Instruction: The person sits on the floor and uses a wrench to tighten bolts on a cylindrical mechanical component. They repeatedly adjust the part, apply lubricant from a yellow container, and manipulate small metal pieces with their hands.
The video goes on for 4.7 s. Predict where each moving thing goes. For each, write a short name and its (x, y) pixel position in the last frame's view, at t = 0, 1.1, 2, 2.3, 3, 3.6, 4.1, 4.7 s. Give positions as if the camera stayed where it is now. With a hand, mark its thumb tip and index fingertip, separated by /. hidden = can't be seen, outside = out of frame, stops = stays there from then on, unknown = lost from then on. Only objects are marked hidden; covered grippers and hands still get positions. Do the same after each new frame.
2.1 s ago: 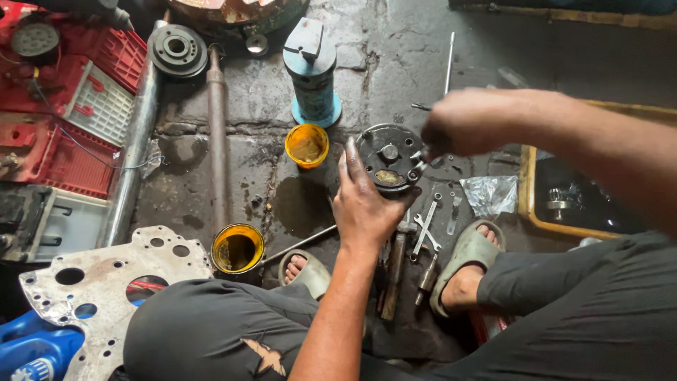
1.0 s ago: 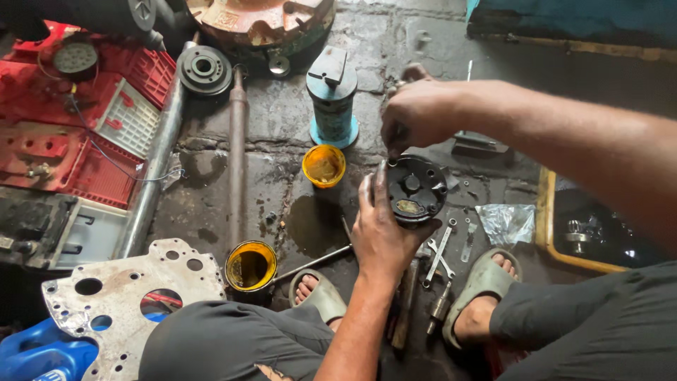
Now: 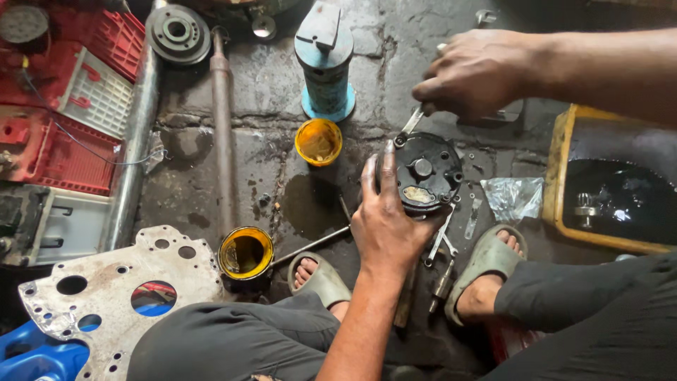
long silver ring wrench: (436, 85) (502, 148) (441, 98) (445, 100) (454, 106) (481, 179) (396, 94) (370, 92)
black cylindrical starter motor: (423, 175) (419, 182) (387, 184) (375, 189) (385, 180) (387, 178) stops
left hand: (454, 205)/(386, 140) (440, 225)/(406, 129) (411, 211)/(371, 141) (412, 212)/(334, 181) (424, 199)/(337, 162) (427, 200)/(339, 162) (434, 196)/(339, 162) (431, 197)/(347, 160)
right hand: (434, 117)/(423, 101) (454, 187)/(479, 162) (420, 172)/(417, 155) (426, 169)/(420, 158) (439, 165)/(429, 150) (455, 180)/(454, 193) (372, 153)/(383, 146) (362, 125)/(375, 104)

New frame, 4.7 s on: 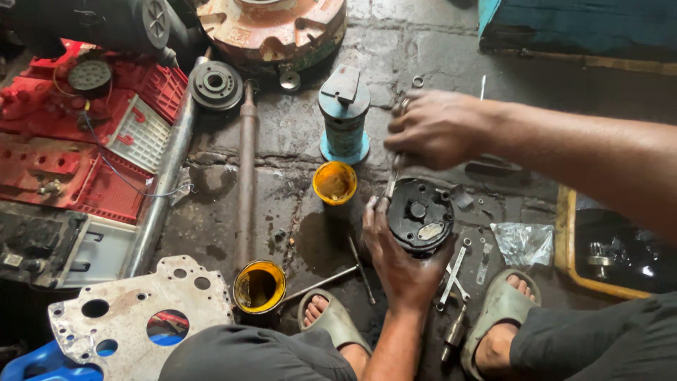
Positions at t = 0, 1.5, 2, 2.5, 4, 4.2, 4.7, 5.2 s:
long silver ring wrench: (402, 143) (480, 214) (498, 212) (507, 197) (430, 154) (414, 148) (382, 147) (381, 147)
left hand: (455, 237)/(381, 200) (444, 241)/(365, 209) (446, 238)/(369, 206) (448, 237)/(371, 205) (447, 230)/(368, 200) (447, 229)/(369, 199) (444, 232)/(373, 200) (444, 236)/(366, 208)
right hand: (394, 171)/(405, 153) (470, 194)/(486, 226) (472, 215)/(495, 209) (478, 210)/(509, 207) (404, 176)/(431, 169) (397, 178)/(422, 162) (386, 179)/(395, 161) (370, 166)/(389, 137)

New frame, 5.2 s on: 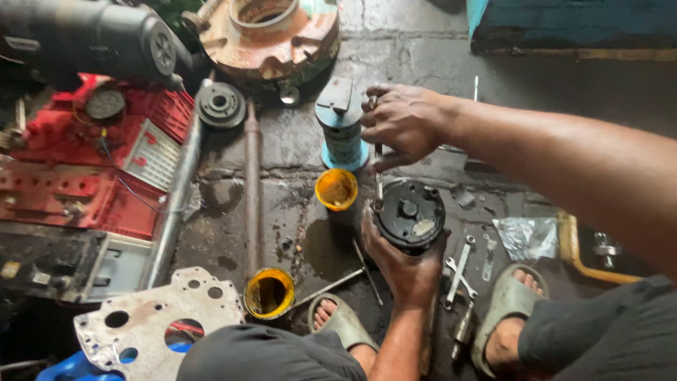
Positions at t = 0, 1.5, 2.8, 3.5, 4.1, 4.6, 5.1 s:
long silver ring wrench: (378, 153) (422, 165) (482, 174) (486, 174) (493, 240) (446, 174) (433, 166)
right hand: (369, 172)/(385, 143) (424, 164)/(453, 153) (475, 171)/(516, 171) (487, 182)/(518, 164) (492, 243)/(517, 267) (434, 163)/(464, 185) (417, 178)/(447, 166)

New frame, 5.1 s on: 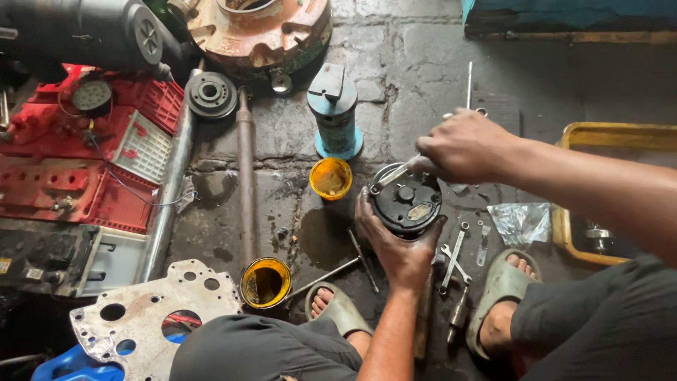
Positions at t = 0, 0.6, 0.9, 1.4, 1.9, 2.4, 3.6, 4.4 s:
long silver ring wrench: (423, 157) (432, 178) (432, 189) (499, 175) (496, 175) (503, 178) (432, 317) hidden
black cylindrical starter motor: (406, 200) (408, 201) (408, 200) (409, 198) (404, 198) (402, 195) (392, 190) (401, 193)
left hand: (445, 218)/(365, 191) (443, 220)/(366, 189) (445, 219)/(368, 189) (446, 222)/(368, 188) (441, 222)/(368, 188) (440, 218)/(365, 185) (433, 219)/(364, 181) (347, 212)/(359, 229)
right hand: (407, 169)/(437, 157) (421, 186)/(460, 186) (424, 183)/(450, 192) (477, 164)/(507, 182) (472, 174)/(510, 182) (477, 188)/(513, 176) (427, 297)/(436, 294) (396, 290)/(405, 283)

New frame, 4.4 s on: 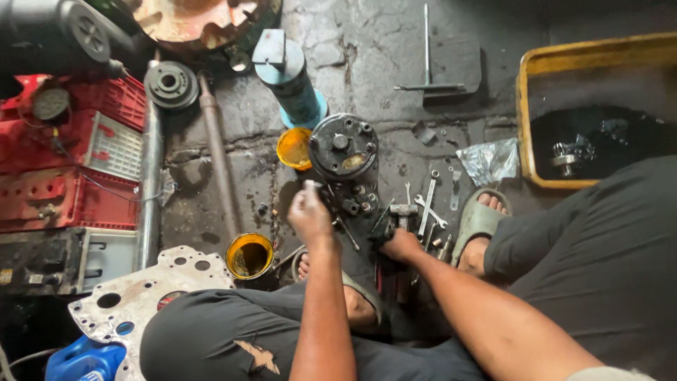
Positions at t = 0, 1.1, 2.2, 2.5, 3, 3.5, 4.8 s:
black cylindrical starter motor: (343, 155) (343, 155) (343, 155) (343, 155) (343, 155) (343, 158) (337, 216)
left hand: (304, 179)/(320, 194) (349, 192)/(344, 187) (351, 193)/(336, 186) (348, 193)/(314, 180) (333, 185)/(301, 160) (304, 145)/(308, 142) (265, 214)/(281, 209)
right hand: (383, 251)/(393, 244) (469, 146)/(469, 146) (372, 180)/(379, 185) (372, 185)/(379, 189) (414, 213)/(418, 218) (452, 185)/(456, 183) (453, 164)/(454, 165)

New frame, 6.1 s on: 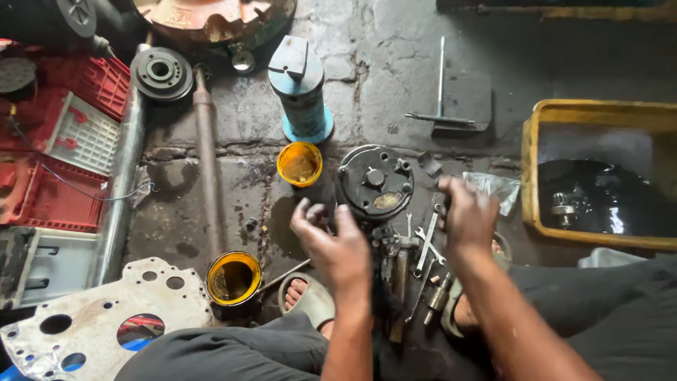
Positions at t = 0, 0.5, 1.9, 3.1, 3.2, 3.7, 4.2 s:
small metal nut: hidden (392, 243) (436, 218) hidden hidden hidden hidden
left hand: (338, 205)/(304, 197) (386, 241)/(384, 233) (364, 235)/(332, 208) (371, 238)/(318, 192) (371, 236)/(318, 193) (368, 238)/(323, 187) (322, 222)/(300, 197)
right hand: (454, 181)/(443, 184) (401, 247)/(395, 238) (435, 230)/(425, 202) (409, 216)/(406, 224) (427, 205)/(422, 219) (444, 218)/(445, 219) (443, 204)/(451, 202)

